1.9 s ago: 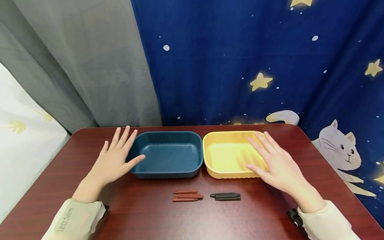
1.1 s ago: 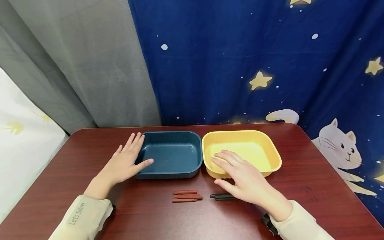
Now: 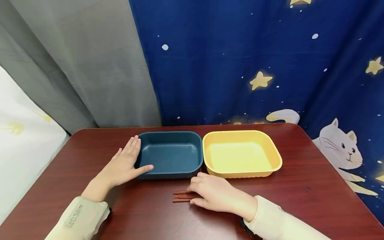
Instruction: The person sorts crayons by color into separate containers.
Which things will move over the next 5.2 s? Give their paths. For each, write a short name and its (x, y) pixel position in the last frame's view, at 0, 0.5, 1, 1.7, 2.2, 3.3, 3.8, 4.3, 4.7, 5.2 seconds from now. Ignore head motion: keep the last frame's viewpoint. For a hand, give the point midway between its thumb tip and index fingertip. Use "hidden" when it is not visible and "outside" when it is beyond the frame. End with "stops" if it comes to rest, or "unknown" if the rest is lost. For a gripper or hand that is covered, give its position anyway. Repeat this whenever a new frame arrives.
reddish-brown crayon: (184, 195) (184, 195) (183, 197) (177, 194) (172, 183) (164, 161) (164, 160) (167, 163) (170, 165) (170, 166)
right hand: (186, 199) (190, 202) (189, 203) (177, 196) (172, 185) (161, 163) (160, 162) (164, 165) (166, 167) (168, 165)

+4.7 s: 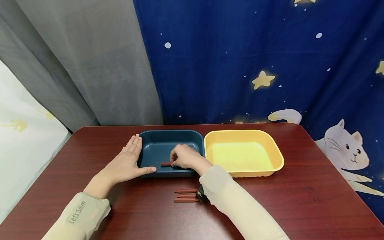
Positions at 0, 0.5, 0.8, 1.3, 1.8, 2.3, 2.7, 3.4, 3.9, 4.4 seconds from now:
right hand: (168, 166) (169, 164) (170, 163) (172, 165) (182, 171) (190, 183) (188, 190) (188, 193) (190, 196) (189, 196)

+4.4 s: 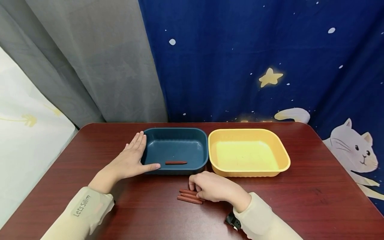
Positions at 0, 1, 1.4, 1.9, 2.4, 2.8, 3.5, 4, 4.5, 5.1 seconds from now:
reddish-brown crayon: (190, 192) (189, 193) (186, 190) (178, 182) (174, 169) (174, 161) (172, 157) (173, 158) stops
right hand: (192, 195) (192, 193) (189, 191) (181, 182) (176, 169) (175, 162) (171, 158) (172, 159) (173, 160) (172, 156)

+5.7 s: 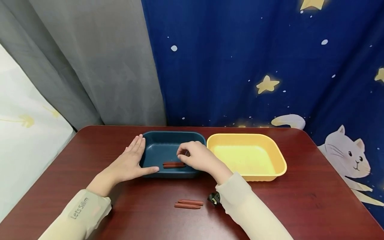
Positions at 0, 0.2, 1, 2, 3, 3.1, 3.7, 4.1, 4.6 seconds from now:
right hand: (174, 157) (175, 159) (194, 166) (187, 196) (186, 207) (186, 207) (185, 207) (185, 206) (178, 206)

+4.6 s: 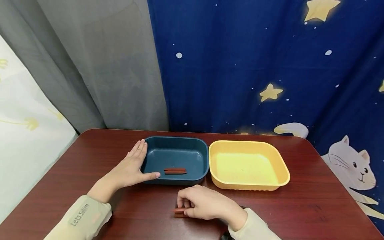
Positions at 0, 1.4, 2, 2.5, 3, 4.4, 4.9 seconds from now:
reddish-brown crayon: (185, 210) (171, 177) (172, 168) (172, 163) (174, 163) (176, 167) (176, 167)
right hand: (180, 213) (168, 179) (167, 170) (167, 165) (168, 165) (169, 161) (177, 156)

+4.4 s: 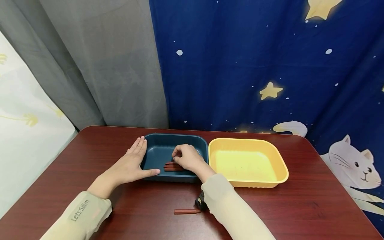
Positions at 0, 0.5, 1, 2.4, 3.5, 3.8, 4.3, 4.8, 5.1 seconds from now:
right hand: (169, 158) (177, 153) (188, 154) (194, 185) (183, 214) stops

